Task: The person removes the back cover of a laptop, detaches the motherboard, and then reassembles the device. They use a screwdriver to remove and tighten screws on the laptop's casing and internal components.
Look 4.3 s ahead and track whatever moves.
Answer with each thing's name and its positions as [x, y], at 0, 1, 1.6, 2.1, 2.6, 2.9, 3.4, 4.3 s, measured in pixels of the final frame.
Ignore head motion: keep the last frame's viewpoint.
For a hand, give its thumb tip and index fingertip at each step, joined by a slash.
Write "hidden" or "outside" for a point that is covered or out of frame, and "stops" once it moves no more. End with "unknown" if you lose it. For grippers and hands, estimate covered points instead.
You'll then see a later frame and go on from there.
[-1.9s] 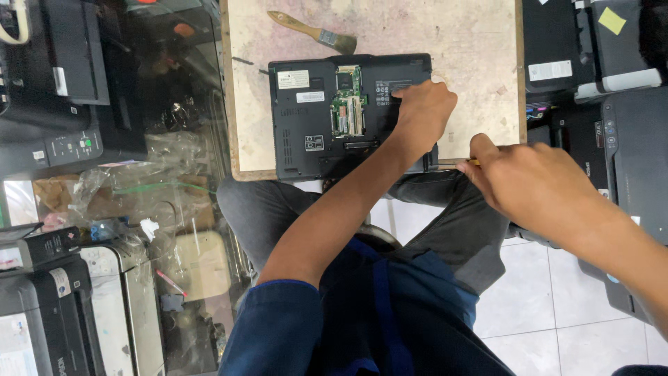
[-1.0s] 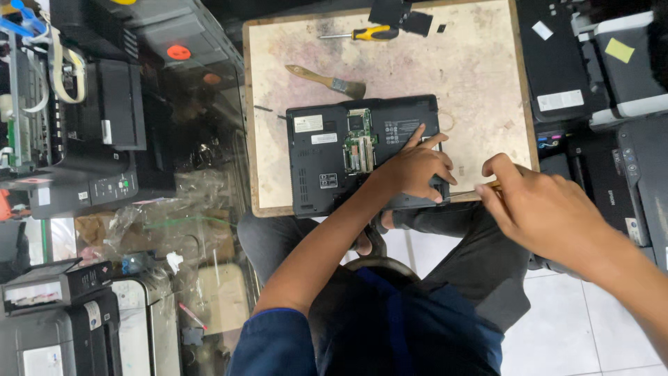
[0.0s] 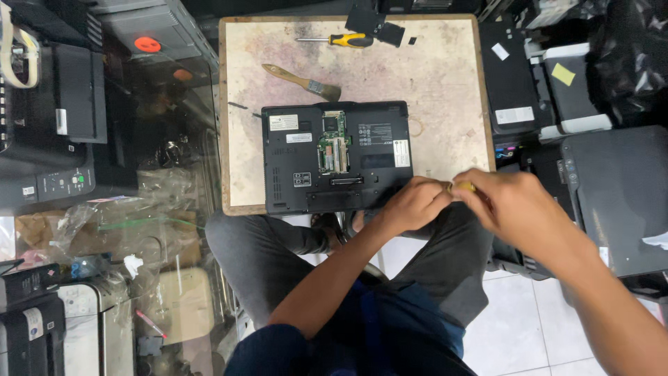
thin yellow-handled screwdriver with long shaft: [453, 187] [452, 197] [445, 192] [438, 192] [450, 194] [446, 198] [447, 195] [436, 203]
left hand: [450, 192]/[438, 204] [451, 189]/[444, 195] [432, 228]/[438, 180] [401, 196]/[409, 164] [402, 189]/[409, 166] [404, 182]/[410, 166] [406, 189]/[425, 175] [429, 191]/[445, 215]
right hand: [456, 195]/[458, 188] [448, 190]/[471, 199] [451, 187]/[468, 183] [437, 196]/[468, 184] [461, 200]/[467, 182] [453, 198]/[473, 189] [452, 196]/[474, 191] [433, 209]/[462, 204]

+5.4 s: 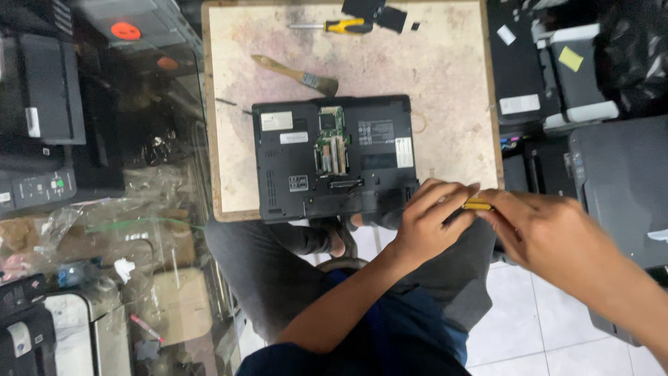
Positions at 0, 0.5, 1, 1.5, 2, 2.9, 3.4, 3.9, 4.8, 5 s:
thin yellow-handled screwdriver with long shaft: [463, 206] [462, 201] [466, 202] [452, 197] [451, 200] [460, 196] [454, 186] [466, 175] [459, 187] [463, 183]
left hand: [475, 204]/[476, 186] [471, 208]/[468, 202] [472, 212]/[460, 212] [453, 198]/[441, 206] [446, 199]/[436, 212] [451, 212]/[455, 187] [408, 191]/[424, 159] [413, 186]/[425, 155] stops
right hand: [484, 219]/[477, 195] [471, 214]/[466, 194] [475, 216]/[464, 198] [474, 209]/[450, 193] [451, 209]/[458, 196] [476, 214]/[469, 203] [451, 183]/[476, 183] [469, 185]/[486, 165] [468, 203]/[471, 186] [470, 193]/[479, 179]

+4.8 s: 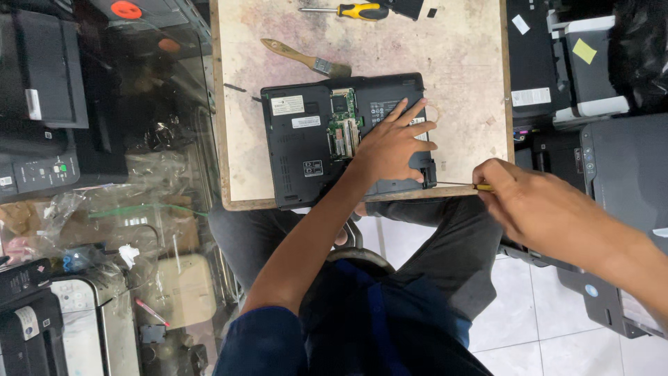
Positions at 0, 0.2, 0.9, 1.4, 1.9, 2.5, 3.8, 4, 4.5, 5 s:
thin yellow-handled screwdriver with long shaft: [473, 186] [477, 181] [476, 184] [490, 181] [482, 184] [477, 182] [495, 178] [489, 186] [482, 169] [479, 189]
left hand: [423, 182]/[434, 152] [422, 182]/[434, 151] [422, 181]/[435, 151] [479, 192]/[474, 200] [471, 186]/[478, 188] [417, 175]/[426, 133] [487, 188]/[490, 182] [484, 184]/[482, 188] [490, 193]/[490, 164] [496, 187]/[483, 183]
right hand: [482, 202]/[485, 185] [484, 192]/[493, 179] [478, 187]/[502, 185] [485, 206]/[473, 189] [473, 191]/[499, 191] [471, 190]/[476, 175] [495, 176]/[511, 173] [506, 198]/[494, 179] [473, 171]/[503, 175] [498, 198]/[481, 176]

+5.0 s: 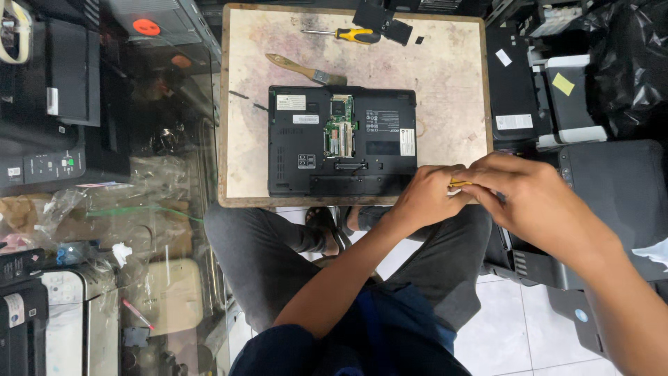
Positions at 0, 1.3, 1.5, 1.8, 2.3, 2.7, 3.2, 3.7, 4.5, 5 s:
left hand: [471, 190]/[460, 187] [479, 191]/[467, 192] [480, 196]/[460, 195] [471, 199]/[456, 190] [427, 172]/[428, 145] [406, 150]/[413, 116] [416, 140]/[410, 117] stops
right hand: [467, 193]/[452, 173] [477, 192]/[466, 174] [477, 199]/[468, 179] [474, 193]/[472, 178] [477, 187]/[487, 180] [452, 195]/[456, 183] [458, 194]/[477, 187] [454, 193]/[478, 186] [455, 200]/[471, 195] [464, 204]/[465, 190]

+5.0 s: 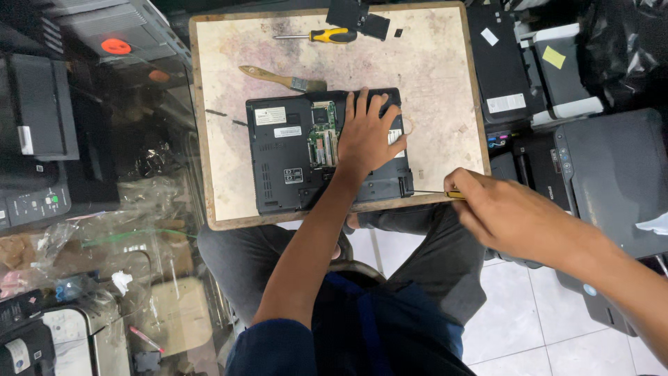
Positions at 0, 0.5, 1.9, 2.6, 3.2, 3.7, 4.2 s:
thin yellow-handled screwdriver with long shaft: [447, 193] [447, 189] [449, 191] [452, 187] [465, 179] [476, 163] [491, 183]
left hand: [406, 136]/[397, 113] [405, 136]/[396, 114] [405, 138]/[396, 115] [404, 136]/[395, 114] [402, 135]/[393, 116] [408, 162]/[411, 125] [391, 168]/[394, 169]
right hand: [458, 206]/[457, 192] [449, 193]/[471, 184] [455, 201]/[462, 196] [465, 195]/[463, 179] [479, 183]/[483, 173] [491, 172]/[493, 163] [506, 189]/[508, 184]

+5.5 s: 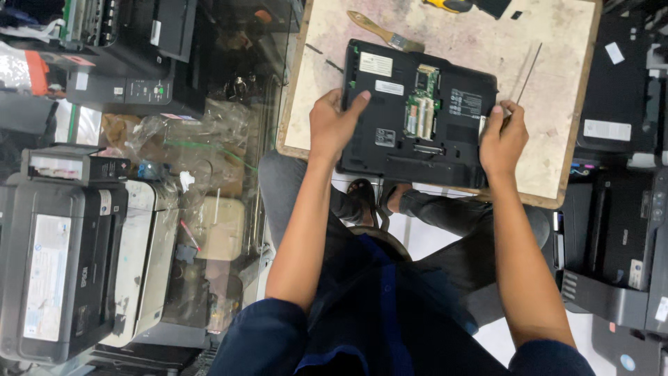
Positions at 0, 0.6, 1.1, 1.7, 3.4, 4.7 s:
black laptop: [416, 115] [478, 150] [458, 160] [426, 132] [377, 124] [426, 128]
thin yellow-handled screwdriver with long shaft: [517, 99] [502, 76] [499, 77] [524, 66] [425, 191] hidden
left hand: [367, 94]/[356, 95] [460, 207]/[428, 165] [421, 203]/[388, 152] [351, 101]/[351, 110] [438, 56]/[421, 44] [384, 161]/[407, 154]
right hand: [498, 107]/[501, 104] [528, 120]/[512, 127] [521, 129]/[503, 137] [512, 121]/[508, 146] [391, 242]/[413, 207] [457, 180]/[446, 190]

